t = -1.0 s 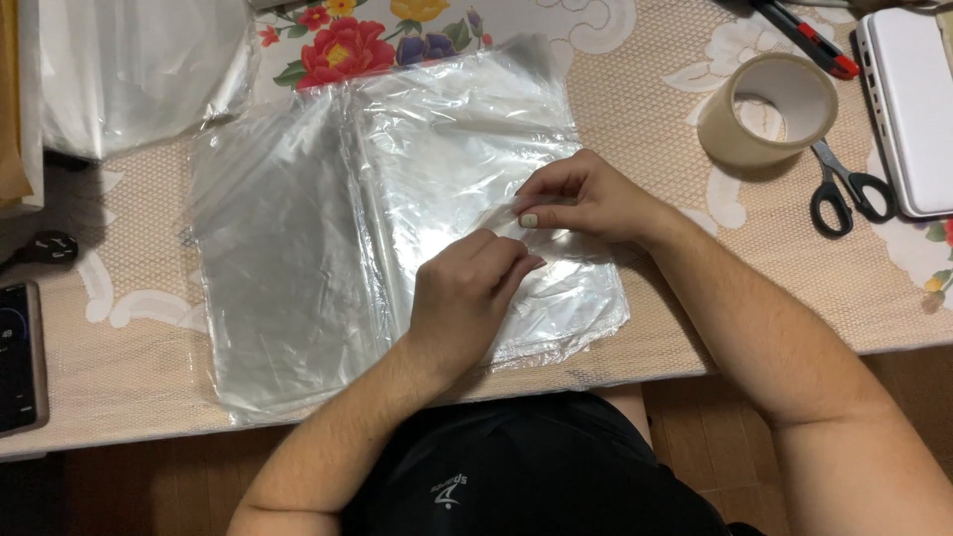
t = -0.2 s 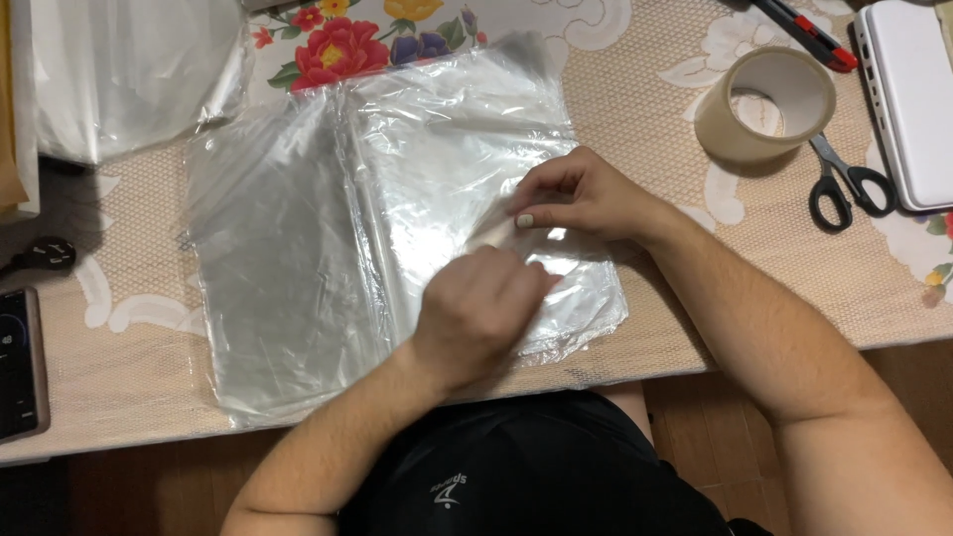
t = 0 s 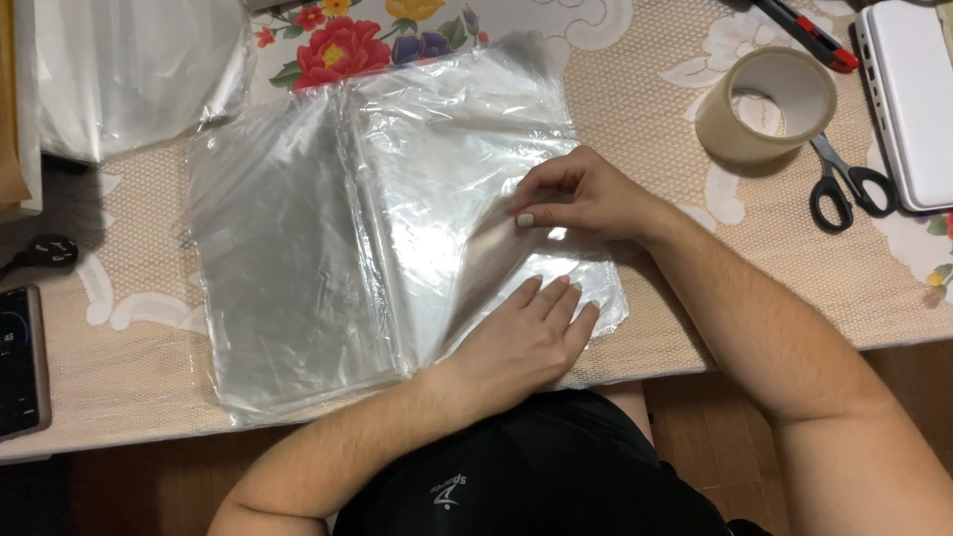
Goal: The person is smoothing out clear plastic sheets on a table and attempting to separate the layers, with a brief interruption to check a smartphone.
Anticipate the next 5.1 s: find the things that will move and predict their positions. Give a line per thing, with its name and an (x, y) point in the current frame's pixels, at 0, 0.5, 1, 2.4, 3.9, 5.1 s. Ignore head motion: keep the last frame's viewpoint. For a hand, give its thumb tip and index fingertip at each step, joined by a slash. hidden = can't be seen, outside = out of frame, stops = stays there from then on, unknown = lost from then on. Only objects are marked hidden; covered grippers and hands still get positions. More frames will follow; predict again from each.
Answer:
left hand: (562, 335)/(592, 303) (541, 299)/(565, 294) (498, 240)/(512, 226) (543, 291)/(549, 289) (476, 232)/(485, 193) (566, 335)/(577, 302)

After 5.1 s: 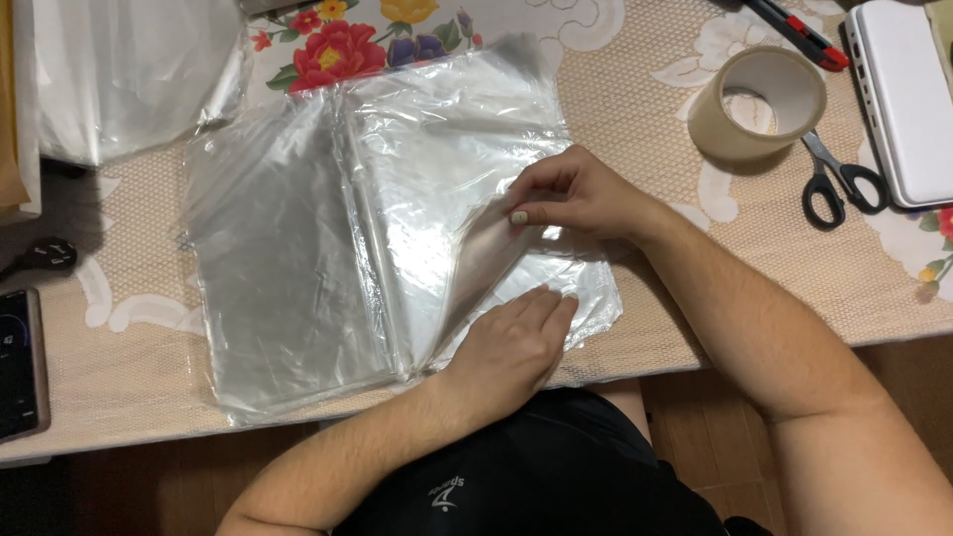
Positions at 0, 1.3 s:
left hand: (561, 333)/(572, 300) (488, 236)/(494, 214)

